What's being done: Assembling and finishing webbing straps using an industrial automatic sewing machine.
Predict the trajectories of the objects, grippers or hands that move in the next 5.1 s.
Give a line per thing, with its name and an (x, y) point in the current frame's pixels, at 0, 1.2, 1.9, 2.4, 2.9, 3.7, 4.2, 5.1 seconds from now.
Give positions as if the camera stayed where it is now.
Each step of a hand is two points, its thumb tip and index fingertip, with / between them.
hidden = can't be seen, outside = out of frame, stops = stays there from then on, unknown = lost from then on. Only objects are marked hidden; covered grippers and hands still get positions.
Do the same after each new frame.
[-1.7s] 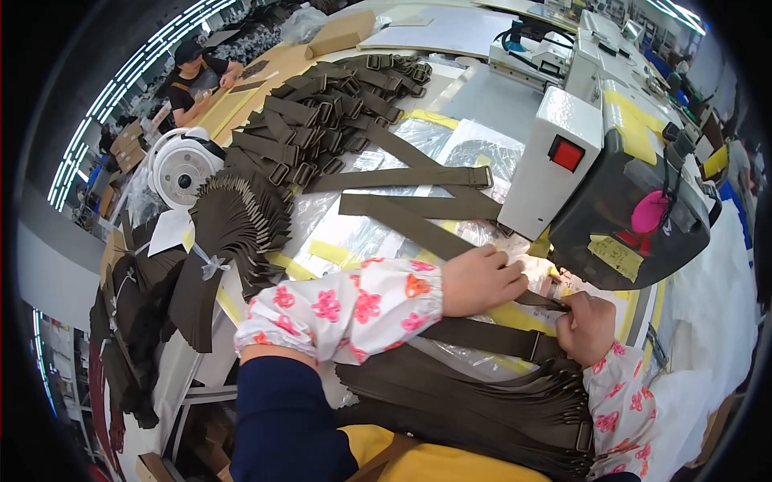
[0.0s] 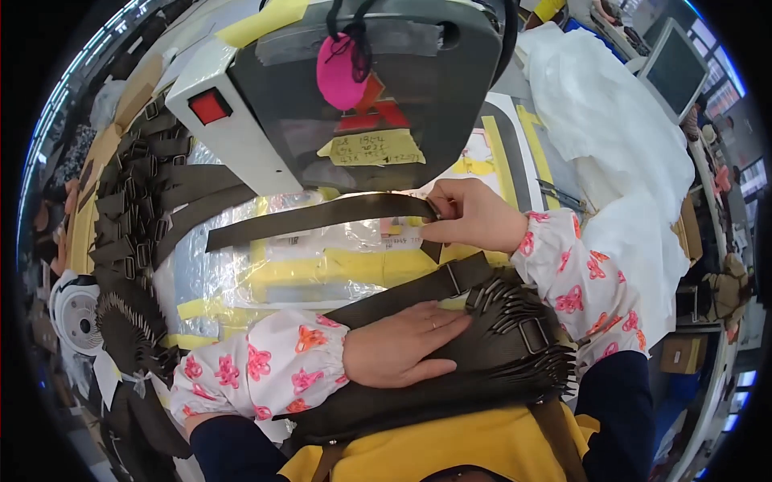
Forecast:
olive webbing strap with metal buckle: (332, 213) (311, 209) (330, 223) (335, 221) (336, 212) (323, 195) (302, 220) (308, 209)
left hand: (444, 365)/(462, 317) (393, 222)/(400, 226) (402, 227)/(404, 212) (392, 243)/(415, 218) (397, 238)/(418, 215) (408, 236)/(411, 230) (384, 249)/(391, 234) (386, 229)/(412, 212)
right hand: (422, 235)/(450, 223) (406, 242)/(410, 203) (427, 208)/(430, 192) (429, 215)/(433, 192) (427, 213)/(428, 189) (455, 220)/(434, 189) (429, 222)/(411, 206) (437, 225)/(432, 215)

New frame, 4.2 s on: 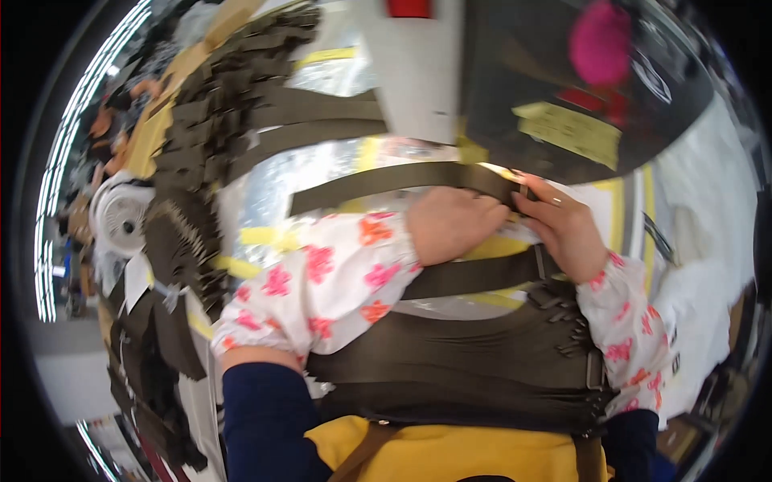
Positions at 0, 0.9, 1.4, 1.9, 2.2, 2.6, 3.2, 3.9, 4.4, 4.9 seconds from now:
olive webbing strap with metal buckle: (404, 176) (416, 167) (404, 174) (399, 165) (406, 156) (410, 142) (409, 155) (404, 161) (408, 142) (402, 140)
left hand: (481, 231)/(492, 218) (490, 211)/(520, 203) (475, 209)/(493, 204) (485, 211)/(500, 206) (480, 200)/(507, 192) (481, 189)/(509, 179) (500, 206)/(525, 195) (487, 208)/(502, 201) (491, 193)/(496, 187) (481, 180)/(492, 165)
right hand: (532, 218)/(520, 196) (538, 223)/(536, 211) (532, 235)/(521, 214) (559, 238)/(542, 211) (562, 229)/(544, 203) (561, 218)/(543, 185) (555, 228)/(539, 200) (551, 232)/(536, 207) (558, 209)/(540, 185) (554, 208)/(538, 181)

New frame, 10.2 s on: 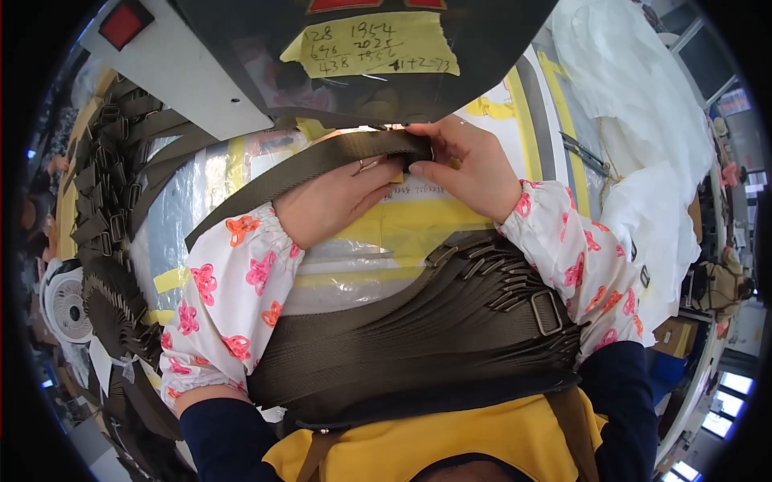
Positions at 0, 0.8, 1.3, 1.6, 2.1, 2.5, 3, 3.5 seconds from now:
olive webbing strap with metal buckle: (302, 166) (288, 176) (269, 174) (270, 168) (274, 160) (285, 162) (264, 167) (275, 155)
left hand: (386, 192)/(399, 168) (392, 192)/(400, 179) (367, 196)/(381, 171) (358, 183)/(364, 170) (366, 176)/(397, 154) (391, 182)/(399, 167) (372, 177)/(376, 163) (364, 174)/(384, 155)
right hand: (419, 167)/(411, 131) (433, 176)/(425, 146) (418, 169)/(403, 149) (420, 175)/(401, 156) (433, 167)/(425, 156) (454, 168)/(452, 163) (441, 171)/(426, 156) (458, 168)/(436, 155)

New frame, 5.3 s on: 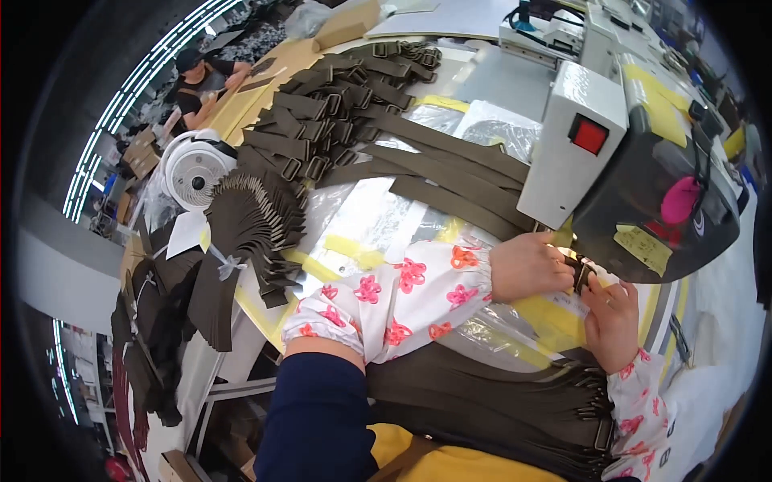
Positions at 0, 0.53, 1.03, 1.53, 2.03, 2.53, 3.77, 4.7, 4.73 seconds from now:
olive webbing strap with metal buckle: (482, 219) (475, 200) (484, 195) (463, 217) (445, 172) (419, 183) (425, 188) hidden hidden
olive webbing strap with metal buckle: hidden hidden hidden hidden hidden (467, 361) (517, 249) (509, 204) (510, 205)
left hand: (540, 282)/(553, 276) (537, 259)/(549, 254) (532, 247)/(537, 238) (524, 251)/(529, 243) (433, 161)/(449, 146) (452, 194)/(473, 185) (560, 315)/(543, 320) (560, 264)/(556, 256) (561, 264)/(557, 257)
right hand: (587, 313)/(582, 292) (594, 288)/(584, 266) (598, 287)/(589, 260) (581, 292)/(581, 273) (561, 343)/(566, 320) (552, 363)/(563, 346) (570, 296)/(584, 282) (564, 286)/(588, 258) (564, 284)/(588, 257)

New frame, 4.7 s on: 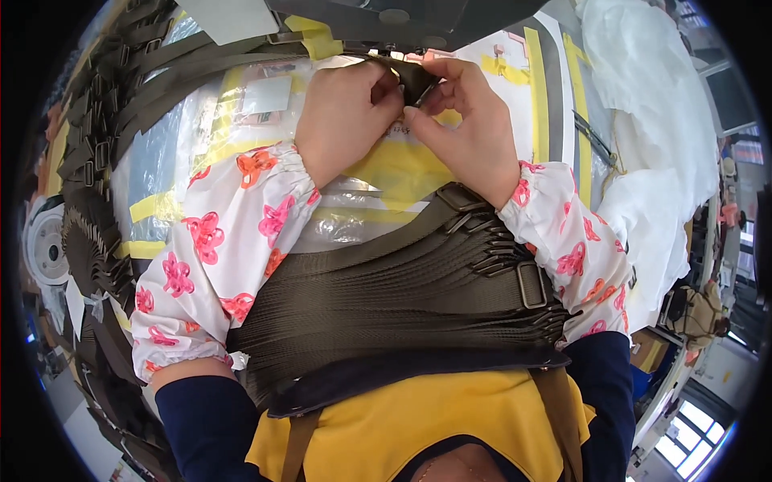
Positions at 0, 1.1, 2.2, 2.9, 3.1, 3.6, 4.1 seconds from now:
olive webbing strap with metal buckle: (289, 52) (286, 49) (305, 71) (313, 83) (291, 90) (279, 88) (275, 105)
left hand: (393, 92)/(388, 86) (387, 88)/(380, 91) (381, 118)/(402, 94) (381, 129)/(399, 105) (381, 128)/(400, 107) (392, 132)/(393, 120) (365, 126)/(388, 101)
right hand: (403, 114)/(427, 70) (420, 115)/(438, 76) (436, 90)/(434, 56) (422, 106)/(425, 71) (423, 118)/(423, 71) (437, 120)/(426, 90) (412, 125)/(404, 103)

